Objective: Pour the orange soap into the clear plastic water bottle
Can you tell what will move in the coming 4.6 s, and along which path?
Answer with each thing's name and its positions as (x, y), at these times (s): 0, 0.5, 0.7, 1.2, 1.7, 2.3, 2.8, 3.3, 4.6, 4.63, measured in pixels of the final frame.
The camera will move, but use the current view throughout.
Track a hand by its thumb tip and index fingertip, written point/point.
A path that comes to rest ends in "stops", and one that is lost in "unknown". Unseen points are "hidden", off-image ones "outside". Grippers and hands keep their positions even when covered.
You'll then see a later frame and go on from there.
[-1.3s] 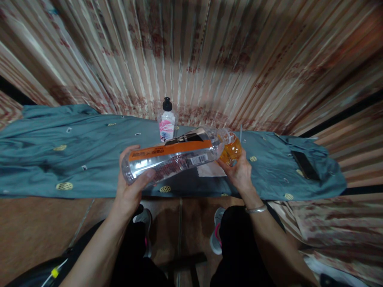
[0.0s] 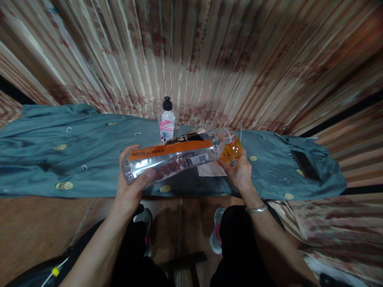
left hand: (154, 169)/(138, 148) (155, 169)/(138, 148) (154, 169)/(138, 148) (154, 170)/(137, 148) (154, 170)/(135, 147) (154, 168)/(137, 148) (155, 165)/(144, 151) (157, 163)/(150, 148) (159, 159)/(159, 152) (158, 159)/(158, 154)

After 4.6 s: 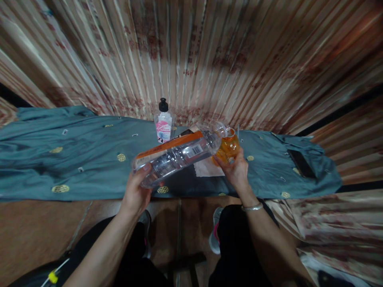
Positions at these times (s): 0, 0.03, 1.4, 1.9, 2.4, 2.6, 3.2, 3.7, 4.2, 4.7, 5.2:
clear plastic bottle with orange label: (178, 155) (178, 154) (176, 156) (176, 156) (175, 156) (176, 156) (175, 157) (175, 156) (176, 153) (183, 149) (189, 146)
left hand: (154, 161)/(154, 154) (153, 161)/(154, 155) (154, 162)/(144, 151) (152, 163)/(143, 154) (153, 164)/(141, 153) (152, 166)/(140, 152) (149, 170)/(139, 150) (151, 171)/(140, 149) (152, 167)/(143, 150) (163, 162)/(147, 139) (169, 158)/(150, 139)

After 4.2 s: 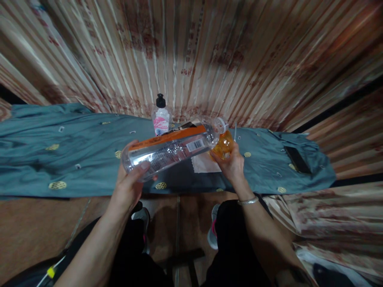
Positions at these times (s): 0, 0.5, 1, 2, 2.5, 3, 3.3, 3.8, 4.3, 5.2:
clear plastic bottle with orange label: (173, 148) (180, 144) (186, 141) (194, 138) stops
left hand: (149, 162)/(140, 146) (160, 155)/(144, 134) (166, 152)/(147, 134) (176, 147)/(161, 134) (178, 149)/(162, 138) (178, 150)/(162, 139) (177, 149)/(162, 137) (179, 149)/(163, 137) (179, 150)/(163, 135) (178, 156)/(158, 128)

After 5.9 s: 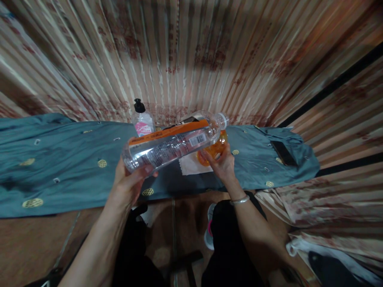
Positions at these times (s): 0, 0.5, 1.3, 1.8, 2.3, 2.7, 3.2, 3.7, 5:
left hand: (156, 165)/(140, 139) (156, 164)/(141, 144) (156, 163)/(139, 143) (156, 163)/(142, 145) (155, 165)/(143, 147) (157, 164)/(144, 141) stops
right hand: (201, 150)/(216, 142) (201, 149)/(216, 142) (199, 152)/(219, 138) (242, 143)/(250, 131) unknown

